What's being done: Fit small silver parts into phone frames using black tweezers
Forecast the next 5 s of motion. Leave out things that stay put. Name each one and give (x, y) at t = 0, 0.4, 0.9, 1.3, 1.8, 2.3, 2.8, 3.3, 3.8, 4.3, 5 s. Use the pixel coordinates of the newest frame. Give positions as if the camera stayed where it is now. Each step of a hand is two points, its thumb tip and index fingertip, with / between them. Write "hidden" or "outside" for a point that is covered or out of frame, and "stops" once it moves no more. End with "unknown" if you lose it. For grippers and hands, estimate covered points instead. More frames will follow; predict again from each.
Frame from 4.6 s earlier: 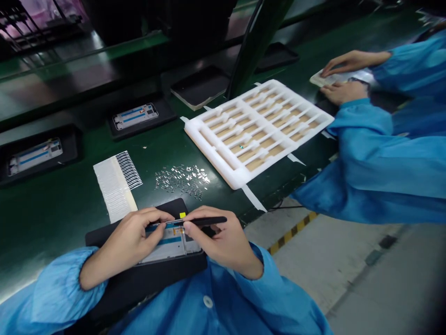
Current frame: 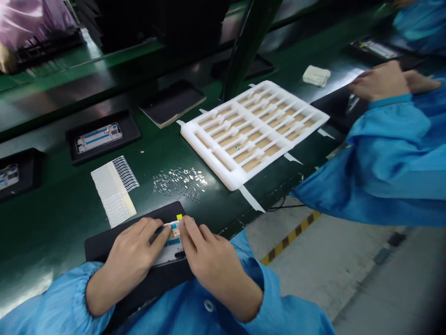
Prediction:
black tweezers: hidden (243, 211) (241, 210) (240, 208) (239, 196) (228, 193) (225, 194) (227, 194) (220, 196) (215, 194) (227, 189)
phone frame with blue strips: (166, 244) (169, 244) (171, 219) (174, 90) (147, 118) stops
left hand: (159, 237)/(169, 227) (161, 240)/(168, 231) (158, 229)/(153, 217) (169, 95)/(155, 105) (175, 125)/(168, 121) (187, 224)/(188, 221) (185, 224)/(188, 221) (186, 225)/(188, 222) (184, 219)/(184, 201) (183, 218)/(189, 200) (183, 218)/(189, 199)
right hand: (189, 235)/(180, 223) (244, 201)/(220, 205) (257, 201)/(222, 204) (255, 199)/(220, 203) (235, 189)/(222, 192) (216, 191)/(213, 188) (214, 193)/(209, 189) (214, 192)/(210, 188) (206, 195)/(203, 195) (201, 192)/(200, 194) (214, 187)/(212, 183)

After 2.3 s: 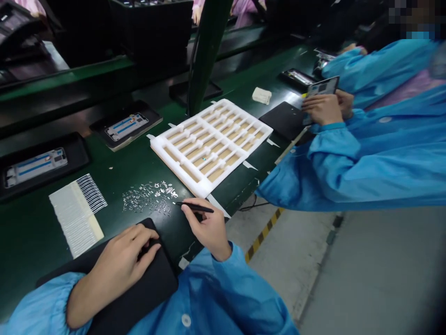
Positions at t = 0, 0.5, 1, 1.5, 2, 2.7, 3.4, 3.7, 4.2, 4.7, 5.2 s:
black tweezers: (195, 207) (192, 209) (194, 208) (188, 210) (183, 209) (194, 203) (196, 210) (195, 209) (199, 208) (194, 207) (193, 206)
left hand: (156, 244)/(159, 241) (155, 244)/(159, 240) (156, 246)/(159, 241) (155, 239)/(155, 219) (155, 237)/(160, 217) (155, 237)/(160, 216) (156, 237)/(159, 216) (155, 237)/(159, 216) (156, 237)/(160, 216) (161, 234)/(173, 214) (162, 231)/(173, 213)
right hand: (184, 205)/(182, 203) (182, 208)/(178, 205) (183, 207)/(179, 204) (174, 211)/(173, 211) (169, 209)/(171, 210) (183, 201)/(181, 198) (185, 209)/(182, 206) (184, 208)/(181, 206) (185, 206)/(184, 206) (178, 209)/(182, 210) (183, 206)/(180, 203)

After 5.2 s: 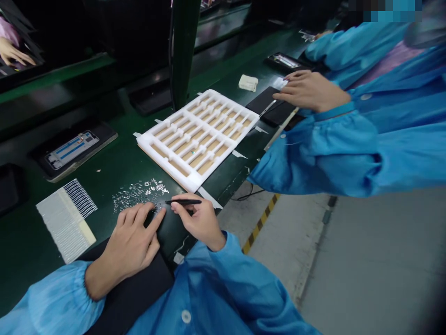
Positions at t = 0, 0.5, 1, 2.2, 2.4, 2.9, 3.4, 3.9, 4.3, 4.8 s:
black tweezers: (183, 202) (182, 203) (186, 203) (183, 202) (184, 202) (185, 208) (151, 237) (152, 236) (152, 238) (152, 246)
phone frame with blue strips: hidden (213, 156) (213, 156) (137, 235) (119, 253) (114, 268) (117, 274) (118, 271) (121, 269) (122, 268)
left hand: (154, 230)/(163, 211) (152, 229)/(158, 210) (171, 211)/(173, 197) unknown
right hand: (172, 203)/(170, 200) (173, 203)/(169, 202) (176, 201)/(173, 199) (172, 202)/(171, 201) (171, 202)/(171, 201) (171, 208)/(171, 207) (136, 244)/(133, 245) (136, 243)/(134, 243) (137, 242)/(133, 243) (138, 248)/(128, 247)

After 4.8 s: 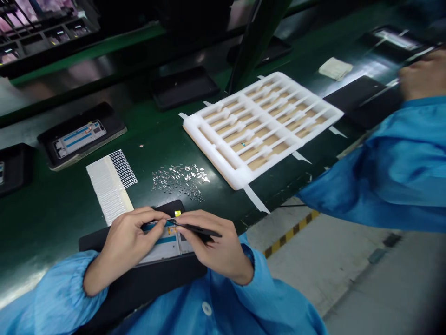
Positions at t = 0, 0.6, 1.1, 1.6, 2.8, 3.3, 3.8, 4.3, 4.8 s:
black tweezers: (198, 229) (194, 230) (201, 224) (196, 258) hidden (241, 222) (242, 223) (242, 219) (234, 188)
phone frame with blue strips: (163, 242) (159, 245) (159, 245) (162, 243) (162, 242) (168, 240) (158, 157) (159, 89) (149, 94)
left hand: (166, 219)/(171, 220) (141, 205)/(142, 200) (126, 190)/(125, 196) (157, 241)/(163, 237) (155, 237)/(165, 225) (167, 261)/(162, 235) (151, 174)/(146, 155) (168, 82)/(152, 88) (196, 225)/(196, 218)
right hand: (181, 227)/(174, 223) (181, 228)/(173, 226) (186, 225)/(180, 221) (182, 240)/(170, 240) (192, 233)/(179, 221) (252, 216)/(221, 211) (248, 216)/(221, 215) (251, 211)/(221, 210) (222, 185)/(219, 181)

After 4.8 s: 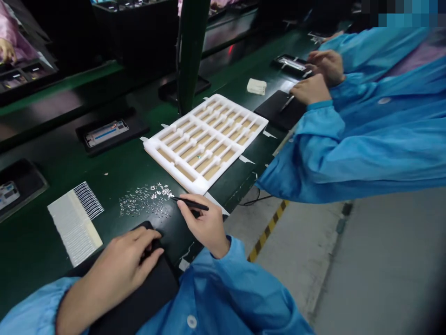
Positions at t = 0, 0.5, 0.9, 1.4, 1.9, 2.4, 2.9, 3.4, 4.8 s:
right hand: (180, 202)/(178, 198) (175, 203)/(171, 201) (175, 206)/(173, 204) (177, 206)/(175, 202) (176, 202)/(173, 198) (180, 203)/(179, 199) (180, 206)/(177, 205) (179, 210)/(176, 212) (179, 212)/(176, 210)

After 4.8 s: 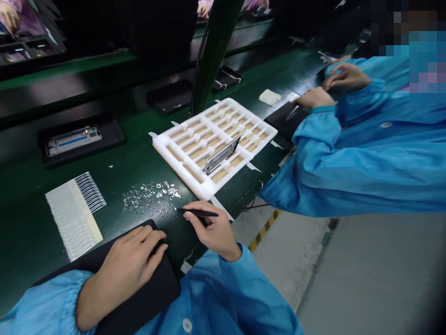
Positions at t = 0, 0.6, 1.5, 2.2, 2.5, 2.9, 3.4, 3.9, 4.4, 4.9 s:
black tweezers: (198, 212) (198, 212) (198, 210) (197, 210) (199, 206) (200, 205) (208, 205) (211, 207) (204, 209) (199, 209)
phone frame with blue strips: (222, 155) (222, 155) (222, 155) (222, 155) (222, 155) (222, 155) (222, 155) (228, 147) (161, 221) (144, 258)
left hand: (163, 244)/(166, 238) (163, 244)/(166, 237) (163, 245)/(166, 237) (163, 243)/(166, 233) (173, 228)/(173, 206) (175, 225)/(175, 206) (180, 200)/(177, 197) (230, 140)/(233, 136) (144, 226)/(164, 211) (130, 262)/(147, 246)
right hand: (187, 212)/(183, 210) (187, 212)/(183, 210) (186, 212)/(183, 209) (186, 211)/(183, 209) (186, 207)/(186, 206) (188, 205)/(187, 203) (199, 203)/(194, 199) (199, 204)/(194, 203) (192, 207)/(190, 204) (187, 208)/(186, 207)

